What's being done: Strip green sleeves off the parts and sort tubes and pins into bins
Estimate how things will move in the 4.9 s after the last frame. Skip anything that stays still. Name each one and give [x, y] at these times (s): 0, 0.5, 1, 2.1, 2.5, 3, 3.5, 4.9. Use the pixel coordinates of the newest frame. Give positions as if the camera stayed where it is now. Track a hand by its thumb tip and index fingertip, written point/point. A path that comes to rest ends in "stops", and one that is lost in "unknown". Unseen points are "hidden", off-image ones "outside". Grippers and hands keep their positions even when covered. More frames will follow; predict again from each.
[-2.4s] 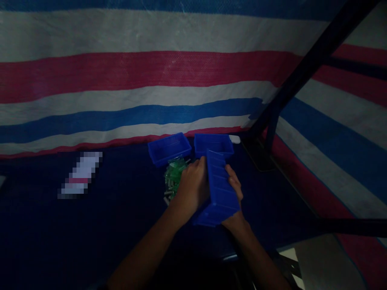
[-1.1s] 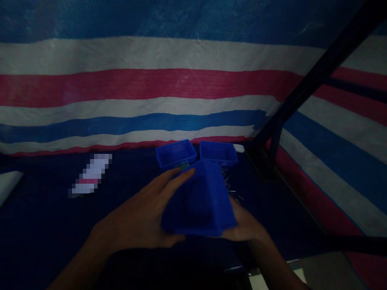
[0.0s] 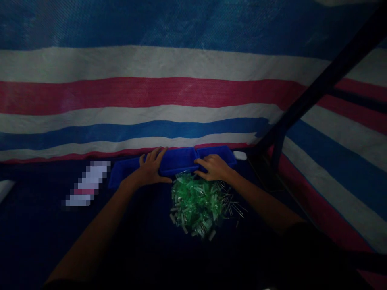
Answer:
blue plastic bin: [130, 171] [139, 176] stops
blue plastic bin: [178, 160] [184, 162] [186, 166] [189, 173] [190, 172] [187, 177] stops
blue plastic bin: [216, 155] [225, 159] [228, 162] [235, 171] stops
left hand: [172, 180]/[167, 148] [176, 178]/[177, 152] [177, 182]/[179, 156] [178, 188]/[180, 159] [173, 184]/[174, 154] [171, 188]/[163, 170] [173, 184]/[168, 168] [180, 195]/[177, 198]
right hand: [196, 172]/[195, 163] [201, 174]/[202, 167] [204, 179]/[204, 171] [209, 185]/[207, 175] [210, 183]/[207, 174] [207, 181]/[204, 167] [206, 182]/[204, 169] [195, 173]/[198, 168]

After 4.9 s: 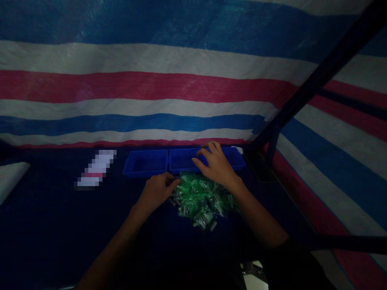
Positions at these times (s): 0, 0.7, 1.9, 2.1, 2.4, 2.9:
small green bag of parts: hidden [197, 139] [194, 133] [185, 140] [191, 140] [180, 144]
left hand: [179, 179]/[176, 183] [187, 149]/[188, 150] [173, 137]/[187, 141] [176, 138]/[181, 147] [180, 145]/[187, 140] [175, 140]/[178, 146]
right hand: [193, 159]/[196, 156] [201, 134]/[187, 154] [201, 141]/[196, 134] [200, 149]/[185, 146] [196, 141]/[190, 145] [195, 150]/[179, 140]

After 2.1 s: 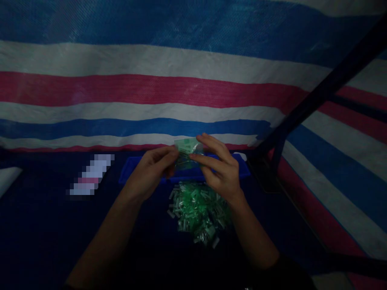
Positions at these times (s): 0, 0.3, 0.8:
left hand: [178, 149]/[183, 158] [181, 156]/[189, 150] [176, 150]/[179, 156]
right hand: [203, 161]/[188, 159] [200, 153]/[192, 156] [198, 162]/[180, 150]

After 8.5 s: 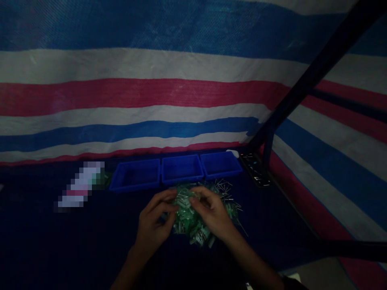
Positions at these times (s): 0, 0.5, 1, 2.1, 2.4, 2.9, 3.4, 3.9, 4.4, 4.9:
small green bag of parts: [184, 199] [168, 184] [166, 196] [144, 177] [144, 177] [144, 177] [144, 177] hidden hidden hidden
small green bag of parts: hidden hidden hidden hidden [181, 197] [182, 193] [176, 193] [143, 177] hidden hidden
small green bag of parts: hidden hidden hidden hidden hidden hidden hidden hidden [185, 193] [177, 198]
left hand: [174, 207]/[178, 209] [164, 193]/[166, 191] unknown
right hand: [190, 198]/[188, 193] [179, 201]/[170, 192] [179, 199]/[165, 189] [182, 201]/[183, 188] [178, 203]/[181, 189] [195, 182]/[191, 177] [188, 207]/[172, 209] [203, 185]/[202, 180] [203, 203]/[197, 196] [192, 201]/[181, 205]

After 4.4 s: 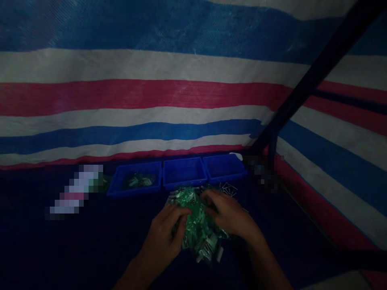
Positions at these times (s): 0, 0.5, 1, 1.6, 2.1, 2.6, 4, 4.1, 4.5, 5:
small green bag of parts: [99, 184] [99, 184] [99, 184] [99, 184] [99, 184] [99, 184] [104, 185] [104, 185] [98, 192] [186, 200]
small green bag of parts: [189, 199] [180, 203] [185, 201] [167, 188] hidden hidden hidden hidden hidden hidden
left hand: [184, 218]/[191, 216] [173, 201]/[182, 207] [178, 216]/[189, 209] [162, 194]/[160, 195] [116, 184]/[116, 176] [87, 184]/[78, 190] unknown
right hand: [208, 210]/[201, 202] [197, 207]/[185, 210] [190, 201]/[186, 210] [195, 208]/[180, 199] [190, 205]/[183, 201] [187, 207]/[181, 204] [184, 210]/[179, 205] [183, 210]/[178, 205] [181, 216]/[174, 209] unknown

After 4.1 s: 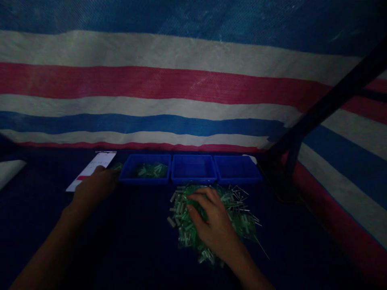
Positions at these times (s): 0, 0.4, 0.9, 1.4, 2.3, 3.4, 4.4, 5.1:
small green bag of parts: [115, 169] [109, 173] [193, 188] [193, 184] [141, 165] hidden hidden hidden
small green bag of parts: hidden hidden hidden hidden hidden [187, 194] [197, 191] [190, 195]
left hand: [119, 174]/[121, 174] [116, 175]/[106, 169] [177, 217]/[196, 212] [182, 194]/[191, 202] [144, 171]/[142, 160] [169, 181]/[177, 211] [181, 202]/[192, 201] [177, 199]/[188, 195]

